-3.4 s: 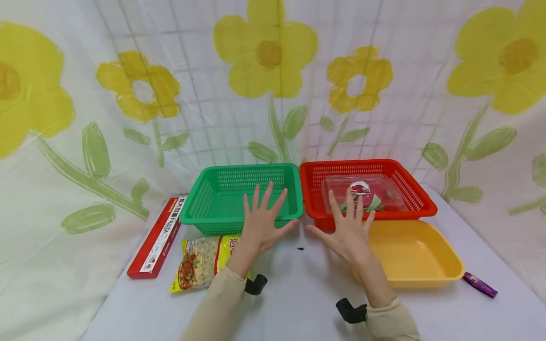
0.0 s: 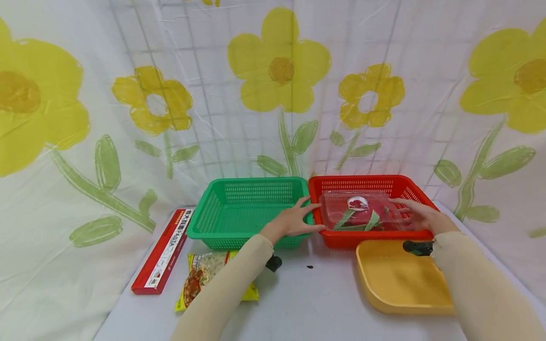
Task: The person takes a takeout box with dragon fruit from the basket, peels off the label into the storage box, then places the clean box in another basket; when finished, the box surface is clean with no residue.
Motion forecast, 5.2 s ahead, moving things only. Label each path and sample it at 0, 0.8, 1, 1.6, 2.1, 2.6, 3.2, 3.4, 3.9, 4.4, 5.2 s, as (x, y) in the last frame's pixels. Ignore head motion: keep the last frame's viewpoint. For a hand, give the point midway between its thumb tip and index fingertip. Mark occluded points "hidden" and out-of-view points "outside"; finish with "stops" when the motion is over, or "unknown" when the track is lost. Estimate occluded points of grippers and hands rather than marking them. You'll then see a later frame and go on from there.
clear plastic takeout box with dragon fruit: (362, 210) (362, 210) (366, 209) (385, 193) (394, 195) (378, 218) (356, 280) (347, 295) (329, 310) (320, 303) (319, 307)
round red and white label sticker: (357, 203) (356, 201) (358, 198) (382, 179) (390, 177) (377, 199) (349, 259) (336, 274) (317, 294) (309, 285) (311, 286)
left hand: (320, 215) (317, 216) (317, 216) (318, 215) (318, 214) (318, 214) (319, 216) (319, 215) (318, 216) (318, 216) (310, 207)
right hand: (386, 204) (379, 202) (384, 200) (410, 187) (421, 192) (417, 214) (395, 255) (385, 265) (365, 280) (357, 284) (349, 293)

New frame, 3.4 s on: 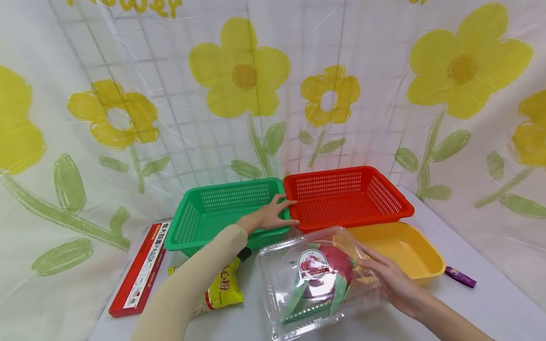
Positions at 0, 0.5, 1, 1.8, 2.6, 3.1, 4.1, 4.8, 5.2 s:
clear plastic takeout box with dragon fruit: (319, 280) (304, 295) (296, 290) (295, 292) (293, 293) (294, 295) (292, 295) (294, 294) (297, 296)
round red and white label sticker: (313, 264) (297, 286) (290, 278) (291, 279) (290, 279) (290, 279) (290, 279) (289, 280) (293, 275)
left hand: (295, 212) (294, 212) (294, 212) (286, 205) (255, 262) (267, 287) (269, 293) stops
right hand: (356, 250) (340, 266) (333, 271) (326, 280) (319, 280) (317, 275) (290, 278) (287, 273) (292, 265)

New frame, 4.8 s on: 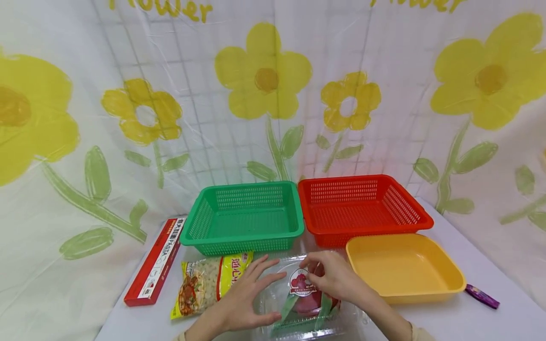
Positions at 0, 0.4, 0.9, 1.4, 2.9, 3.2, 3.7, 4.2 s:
round red and white label sticker: (301, 282) (306, 278) (317, 259) (338, 245) (391, 261) (393, 263) (394, 269) (394, 269)
right hand: (299, 275) (305, 267) (318, 251) (339, 238) (390, 251) (394, 254) (399, 255) (394, 244)

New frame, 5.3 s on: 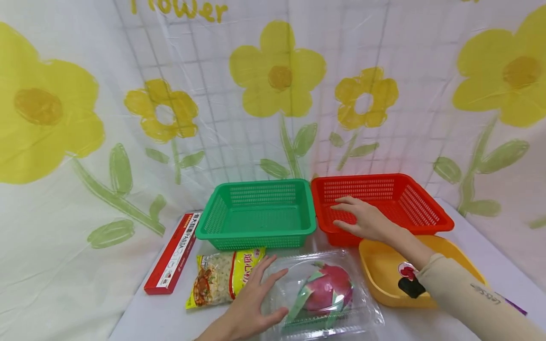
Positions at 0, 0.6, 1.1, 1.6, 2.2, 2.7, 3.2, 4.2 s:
clear plastic takeout box with dragon fruit: (322, 294) (322, 294) (322, 294) (320, 292) (322, 291) (323, 291) (320, 299) (287, 276)
left hand: (285, 289) (271, 292) (262, 307) (270, 310) (271, 298) (272, 284) (272, 286) (238, 267)
right hand: (330, 218) (307, 220) stops

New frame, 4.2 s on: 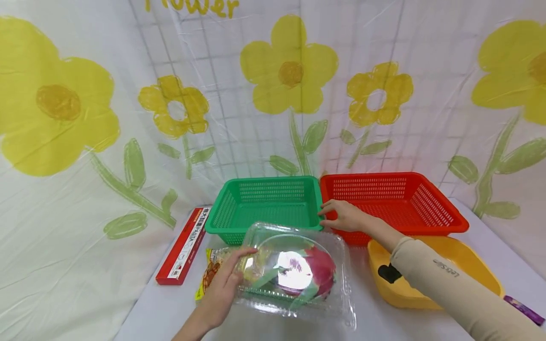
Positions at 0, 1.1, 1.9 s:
clear plastic takeout box with dragon fruit: (295, 273) (274, 188) (281, 203)
left hand: (246, 262) (247, 173) (254, 188)

